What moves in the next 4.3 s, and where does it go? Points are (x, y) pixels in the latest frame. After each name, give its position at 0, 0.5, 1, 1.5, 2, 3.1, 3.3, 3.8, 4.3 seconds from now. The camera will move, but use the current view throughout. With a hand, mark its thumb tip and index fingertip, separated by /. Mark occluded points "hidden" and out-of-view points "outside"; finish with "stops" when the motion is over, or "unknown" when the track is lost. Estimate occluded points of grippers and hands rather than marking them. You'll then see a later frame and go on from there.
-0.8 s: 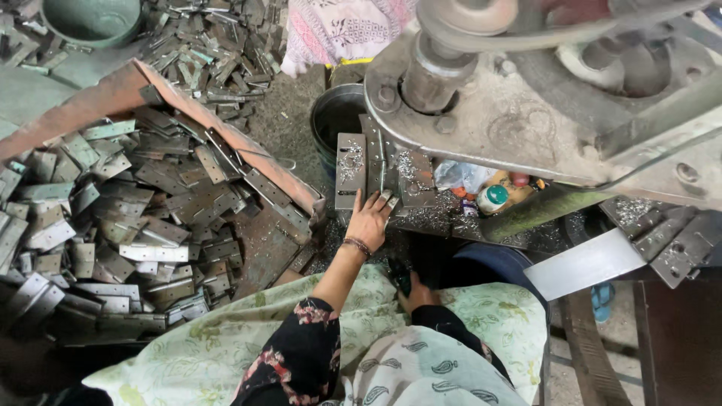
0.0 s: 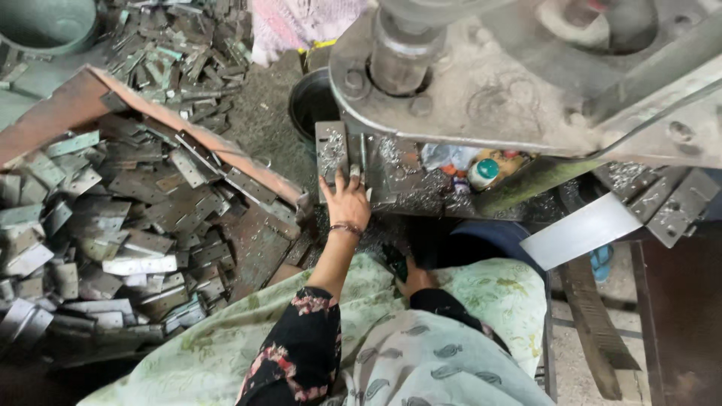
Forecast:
steel hinge: (361, 160) (360, 144) (359, 143) (355, 127) (357, 131) (366, 192) (367, 191) (374, 201) (380, 191)
left hand: (360, 195)/(358, 185) (362, 177)/(362, 170) (359, 171)/(358, 161) (358, 153)/(356, 143) (358, 161)/(355, 152) (363, 222)/(361, 206) (363, 224)/(362, 209) (359, 203)/(360, 191) (354, 190)/(344, 166)
right hand: (396, 273)/(412, 251) (394, 276)/(408, 250) (392, 274)/(408, 245) (395, 272)/(411, 248) (395, 274)/(410, 250) (399, 276)/(412, 256) (401, 274)/(415, 253) (403, 232)/(411, 217) (403, 208)/(407, 193)

